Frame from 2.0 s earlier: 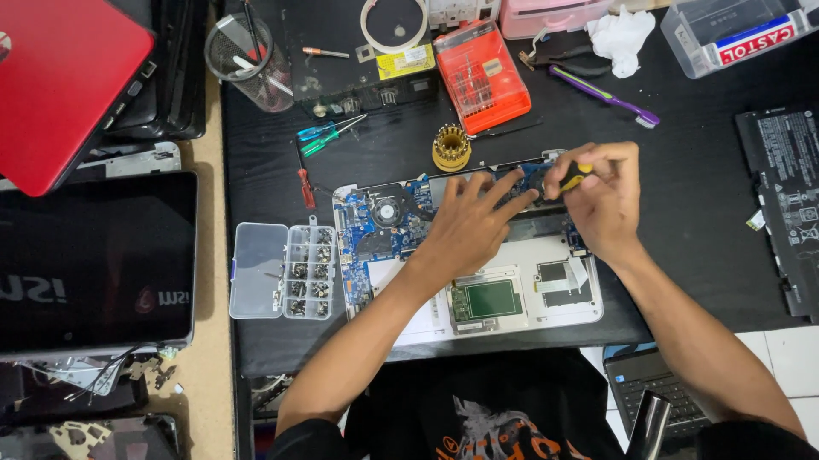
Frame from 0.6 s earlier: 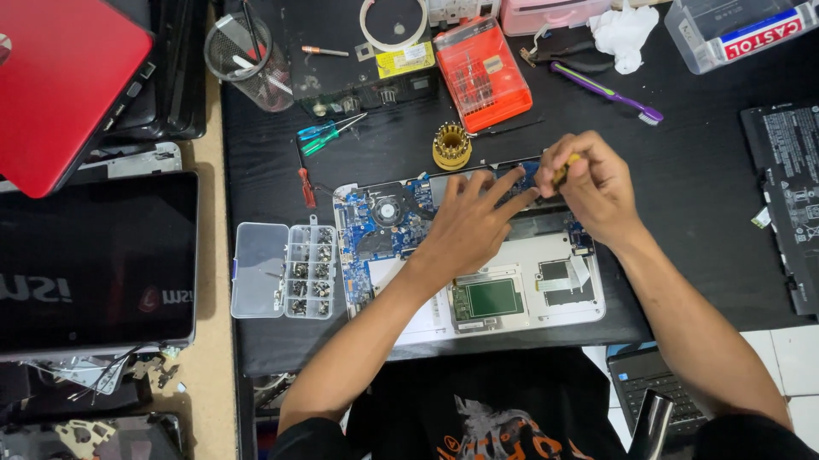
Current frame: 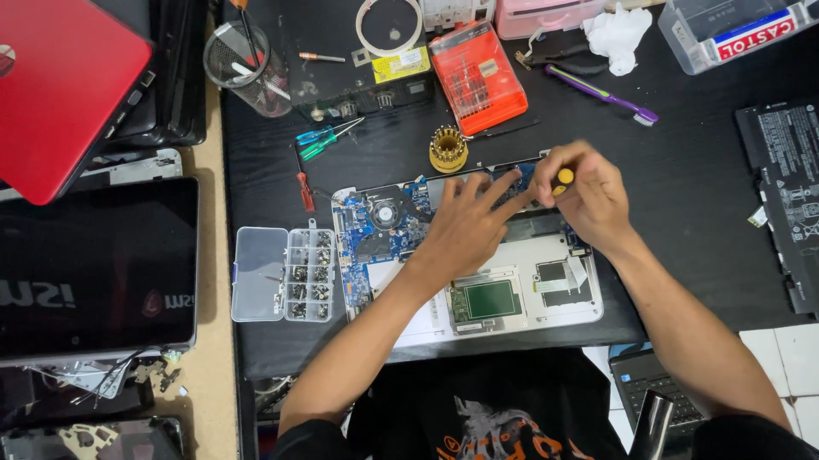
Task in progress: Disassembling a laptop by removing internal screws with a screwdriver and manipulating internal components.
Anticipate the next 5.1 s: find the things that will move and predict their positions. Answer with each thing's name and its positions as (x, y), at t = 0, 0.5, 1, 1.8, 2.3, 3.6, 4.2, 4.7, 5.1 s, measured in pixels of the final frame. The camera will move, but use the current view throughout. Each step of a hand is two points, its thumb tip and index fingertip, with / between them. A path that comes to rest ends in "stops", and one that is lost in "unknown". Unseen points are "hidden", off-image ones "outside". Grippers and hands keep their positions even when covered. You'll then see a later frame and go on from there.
yellow and black screwdriver: (562, 183) (562, 179) (576, 169) (610, 161) (618, 155) (306, 231) (318, 224) (332, 224) (341, 212)
left hand: (498, 220)/(530, 199) (500, 221)/(530, 197) (500, 222)/(529, 197) (533, 199)/(540, 197) (522, 181)/(528, 189) (294, 297)/(287, 297) (302, 278)/(289, 271) (306, 260)/(300, 253) (305, 253)/(301, 249)
right hand: (595, 160)/(549, 175) (594, 163)/(553, 160) (611, 158)/(577, 150) (653, 149)/(634, 137) (636, 140)/(626, 141) (300, 228)/(305, 220) (320, 216)/(315, 210) (339, 207)/(332, 201) (352, 194)/(346, 192)

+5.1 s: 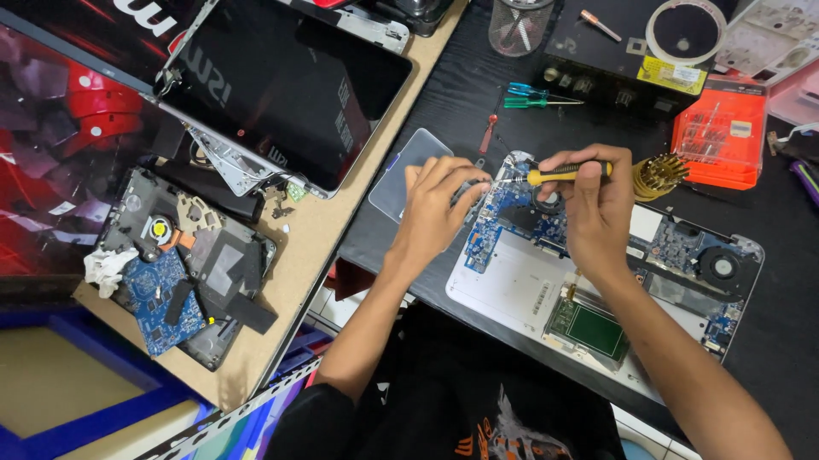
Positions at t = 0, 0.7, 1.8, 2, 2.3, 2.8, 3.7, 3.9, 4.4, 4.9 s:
yellow and black screwdriver: (564, 172) (572, 168) (618, 193) (628, 200) (628, 204) (646, 275) (679, 313) (691, 320) (729, 327) (805, 309)
left hand: (489, 187)/(488, 181) (486, 185)/(484, 181) (547, 195)/(550, 186) (543, 195)/(550, 189) (547, 201)/(553, 194) (565, 260)/(570, 252) (602, 320)/(599, 317) (617, 327)/(610, 324) (690, 346)/(684, 335) (668, 304)/(675, 289)
right hand: (597, 163)/(578, 158) (610, 153)/(589, 151) (664, 184)/(639, 179) (677, 194)/(652, 184) (675, 202)/(651, 190) (668, 286)/(675, 268) (675, 304)/(698, 302) (689, 309)/(720, 309) (754, 323)/(754, 300) (793, 292)/outside

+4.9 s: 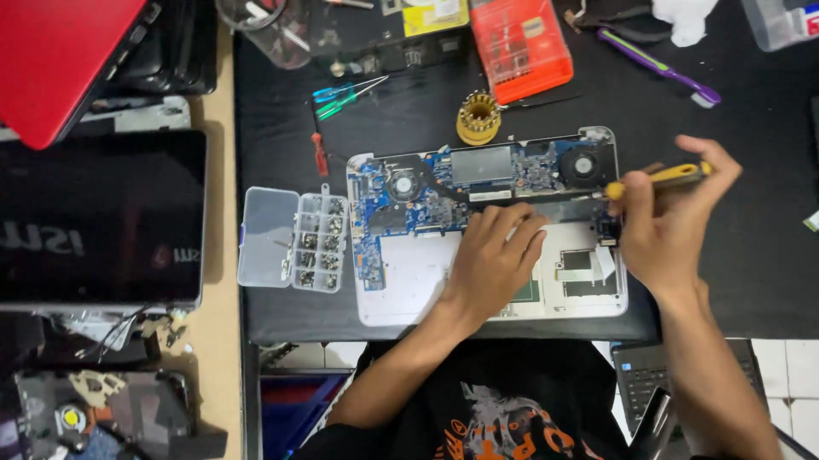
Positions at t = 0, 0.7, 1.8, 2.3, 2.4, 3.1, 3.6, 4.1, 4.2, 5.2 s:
yellow and black screwdriver: (653, 181) (629, 166) (639, 215) (633, 218) (627, 223) (516, 204) (400, 200) (330, 193) (338, 187) (340, 178)
left hand: (545, 234)/(544, 217) (563, 248)/(559, 213) (553, 239)/(553, 225) (552, 238)/(553, 226) (552, 239)/(552, 225) (454, 235)/(449, 222) (314, 216)/(314, 196) (308, 220)/(314, 208) (308, 220)/(312, 208) (324, 214)/(321, 206)
right hand: (636, 170)/(678, 150) (608, 166)/(646, 137) (622, 212)/(664, 187) (613, 217)/(655, 193) (606, 220)/(652, 199) (497, 197)/(526, 172) (391, 197)/(399, 179) (322, 198)/(325, 174) (327, 194)/(333, 168) (331, 181)/(335, 155)

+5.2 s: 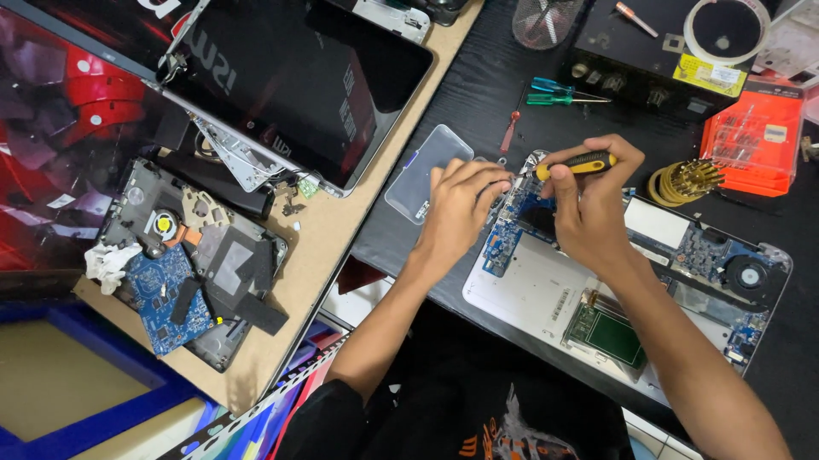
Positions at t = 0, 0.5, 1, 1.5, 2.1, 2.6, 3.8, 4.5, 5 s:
yellow and black screwdriver: (571, 166) (597, 182) (694, 221) outside outside outside outside outside outside
left hand: (510, 187)/(511, 179) (529, 190)/(531, 185) (606, 222)/(603, 213) (673, 283)/(672, 273) (697, 276)/(733, 274) (731, 285)/(757, 255) (744, 277)/(739, 270) (742, 275)/(734, 268) (739, 274)/(731, 268)
right hand: (560, 164)/(583, 145) (585, 179)/(610, 161) (680, 217)/(714, 213) outside outside outside outside outside (816, 296)/outside

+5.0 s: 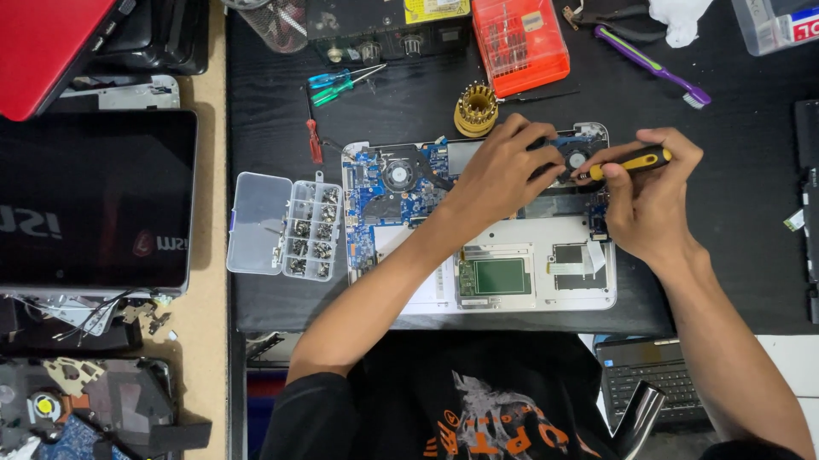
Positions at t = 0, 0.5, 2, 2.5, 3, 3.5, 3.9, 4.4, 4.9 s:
yellow and black screwdriver: (626, 164) (615, 166) (585, 171) stops
right hand: (609, 162)/(636, 146) (601, 168)/(625, 149) (592, 160)/(583, 147) (594, 167)/(607, 165) (590, 167)/(613, 158) (594, 177)/(601, 165) (587, 187)/(600, 167) (602, 181)/(610, 161) (584, 170)/(606, 159)

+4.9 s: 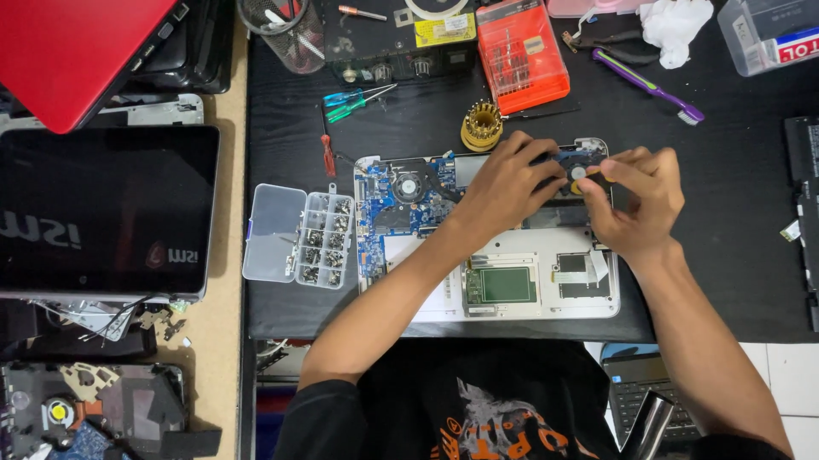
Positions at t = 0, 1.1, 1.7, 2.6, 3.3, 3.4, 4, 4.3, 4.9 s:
yellow and black screwdriver: (591, 180) (599, 166) (606, 164) (610, 179) (658, 161) (658, 162) (571, 165) (470, 172) (320, 209)
left hand: (564, 179)/(558, 174) (562, 178)/(557, 171) (564, 177)/(559, 172) (563, 178)/(558, 172) (575, 187)/(570, 183) (581, 190)/(567, 178) (312, 207)/(314, 209) (304, 207)/(299, 199) (296, 231)/(295, 231)
right hand: (585, 181)/(606, 170) (635, 158)/(595, 154) (643, 163)/(621, 148) (650, 142)/(599, 183) (685, 121)/(664, 160) (687, 120)/(666, 156) (592, 150)/(578, 143) (482, 158)/(464, 162) (318, 217)/(313, 203)

